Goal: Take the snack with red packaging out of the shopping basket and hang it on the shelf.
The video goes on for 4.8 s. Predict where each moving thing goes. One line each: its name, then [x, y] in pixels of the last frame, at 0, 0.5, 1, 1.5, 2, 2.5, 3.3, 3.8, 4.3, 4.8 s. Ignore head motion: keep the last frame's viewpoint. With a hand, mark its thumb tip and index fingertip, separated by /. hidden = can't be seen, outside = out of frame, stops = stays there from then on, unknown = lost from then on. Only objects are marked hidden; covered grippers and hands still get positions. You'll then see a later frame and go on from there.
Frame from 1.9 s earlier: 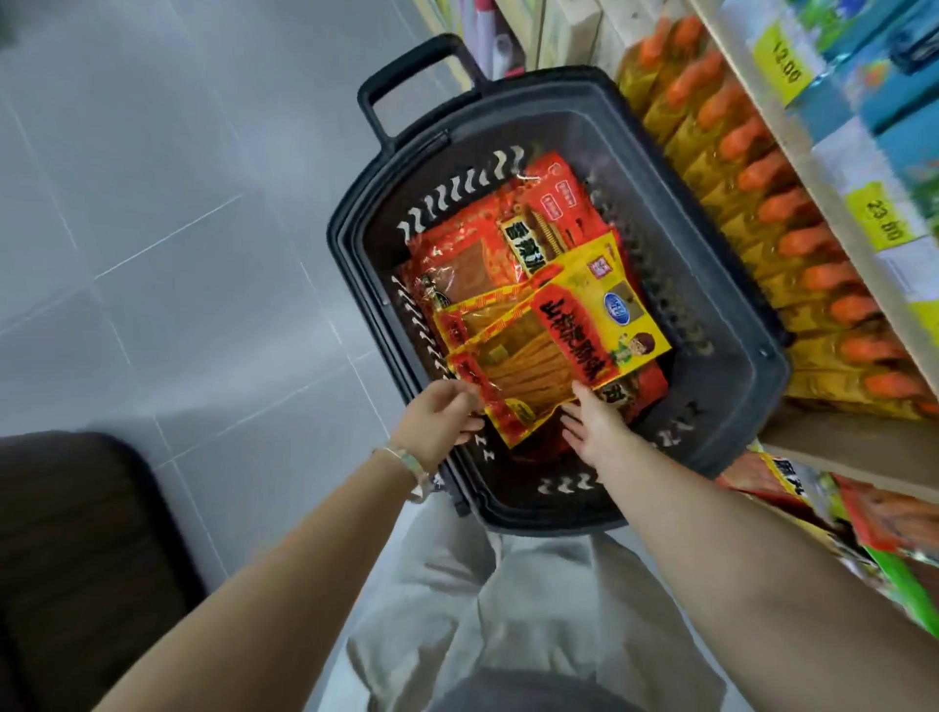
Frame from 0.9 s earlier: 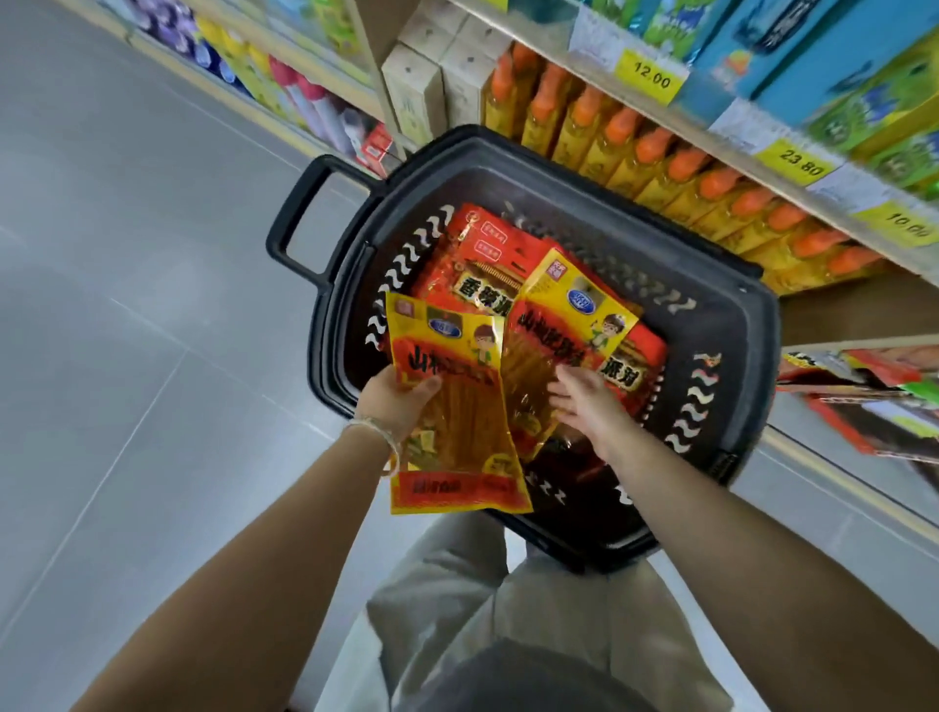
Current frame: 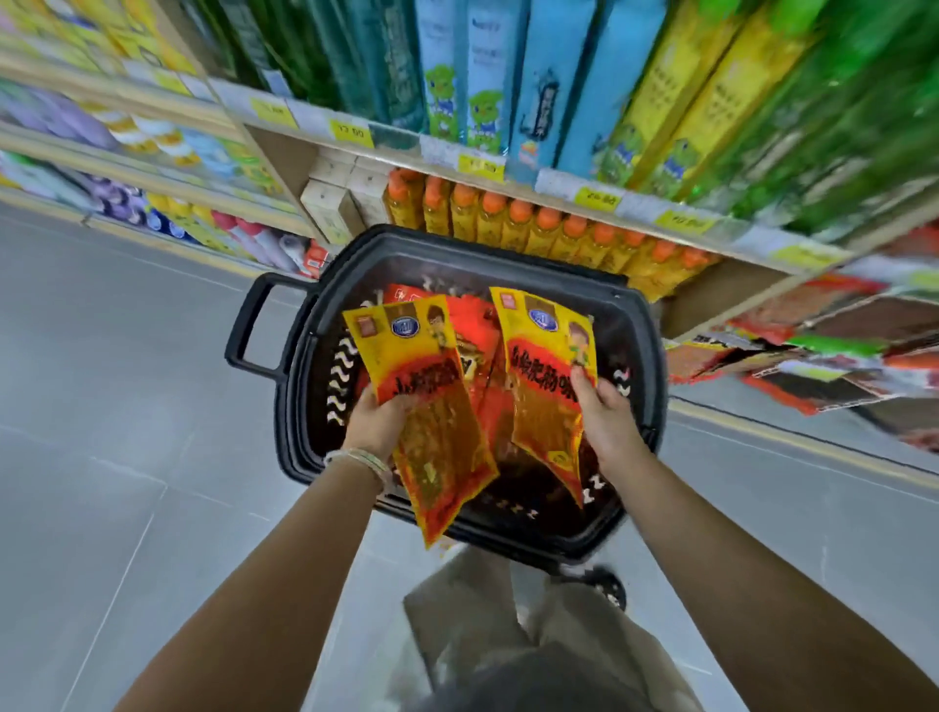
yellow snack packet: [423, 411] [783, 444] outside outside hidden hidden hidden hidden hidden hidden
yellow snack packet: [546, 385] outside outside hidden hidden hidden hidden hidden hidden hidden
left hand: [421, 397]/[415, 382] [862, 468]/[845, 467] outside unknown
right hand: [573, 367]/[565, 375] outside outside unknown

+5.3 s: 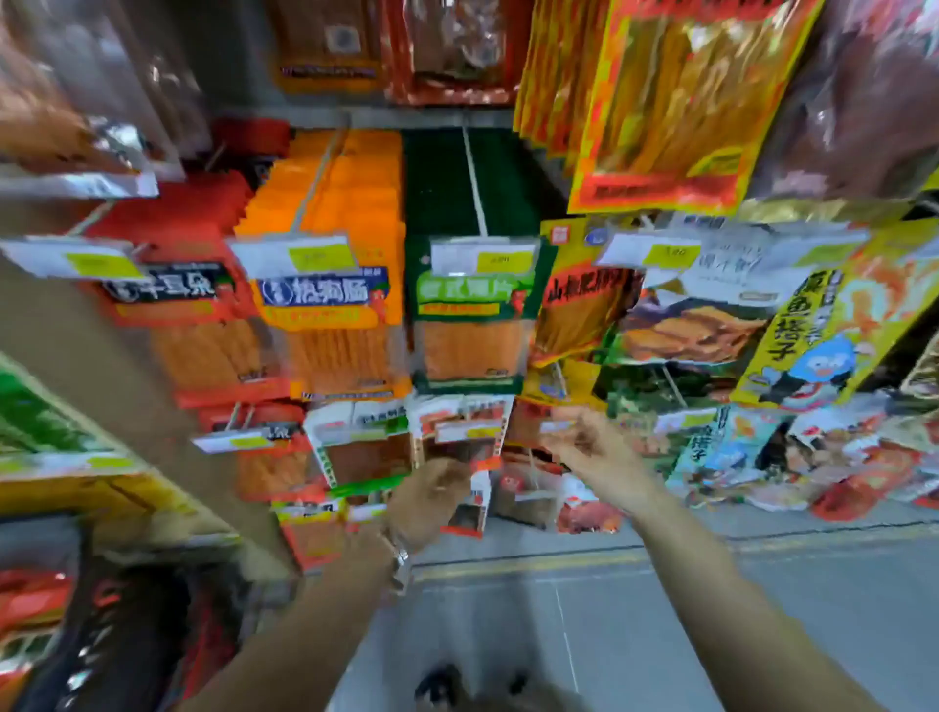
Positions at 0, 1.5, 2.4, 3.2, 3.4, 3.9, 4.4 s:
left hand: [463, 476]/[475, 475] outside outside outside outside outside outside
right hand: [547, 447]/[549, 424] outside outside outside outside outside/[4, 658] outside/[1, 625]

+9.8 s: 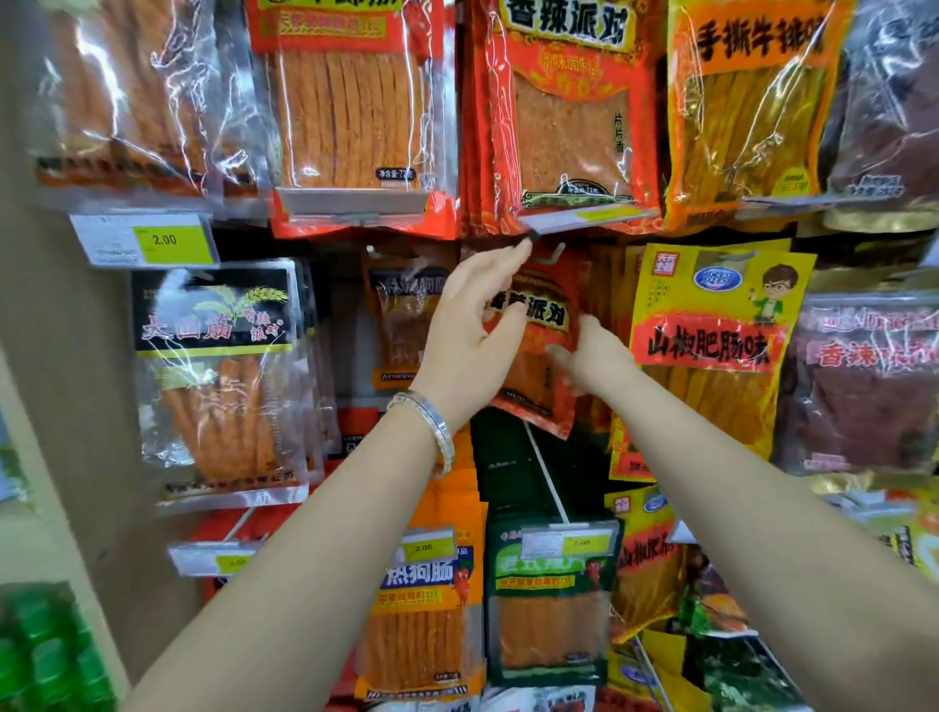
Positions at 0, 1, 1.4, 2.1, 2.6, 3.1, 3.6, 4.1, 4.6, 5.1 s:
right hand: [549, 346]/[574, 328] outside outside outside outside outside outside outside outside outside

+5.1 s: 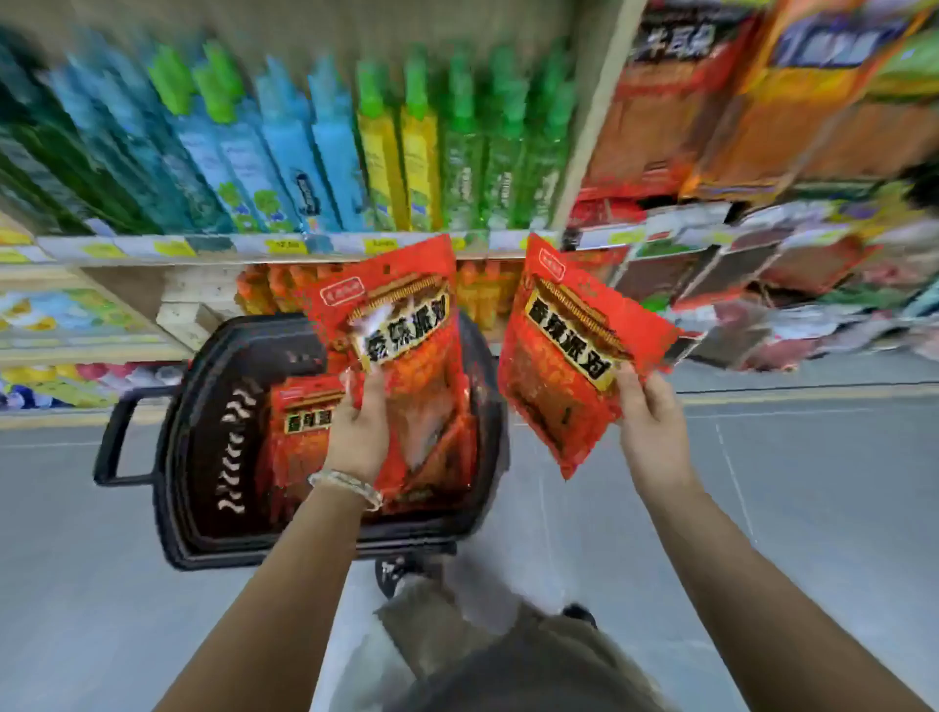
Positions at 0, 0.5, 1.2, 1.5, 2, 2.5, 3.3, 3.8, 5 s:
red snack packet: [399, 360] [742, 330] outside outside outside outside outside outside outside
red snack packet: [575, 355] outside outside outside outside outside hidden hidden hidden
left hand: [370, 362]/[369, 377] [750, 308]/[750, 325] outside outside outside outside unknown
right hand: [618, 369]/[609, 394] outside outside outside outside outside outside outside [842, 357]/[841, 365]

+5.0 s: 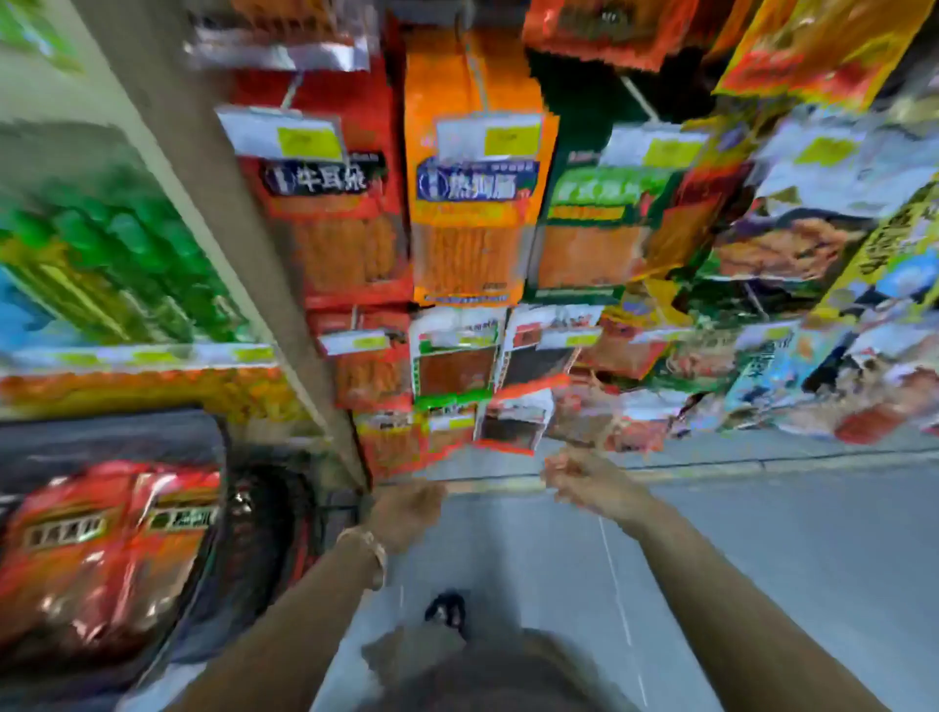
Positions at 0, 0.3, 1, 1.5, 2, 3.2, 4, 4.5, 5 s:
red snack packet: [164, 555] [164, 555] [164, 555] [164, 555] [196, 536] outside outside outside [210, 414]
red snack packet: [62, 565] [62, 565] [62, 565] [62, 565] [62, 565] [62, 565] [75, 527] [131, 476] [475, 558]
left hand: [462, 560]/[448, 521] outside outside outside outside outside outside outside [146, 338]/[166, 330]
right hand: [545, 477]/[547, 486] [526, 689]/[533, 704] [283, 639]/[278, 648] [102, 592]/[94, 598] [163, 542]/[213, 542] [4, 525]/[44, 547] [70, 535]/[79, 543] [164, 471]/[202, 456] [550, 460]/[530, 475]

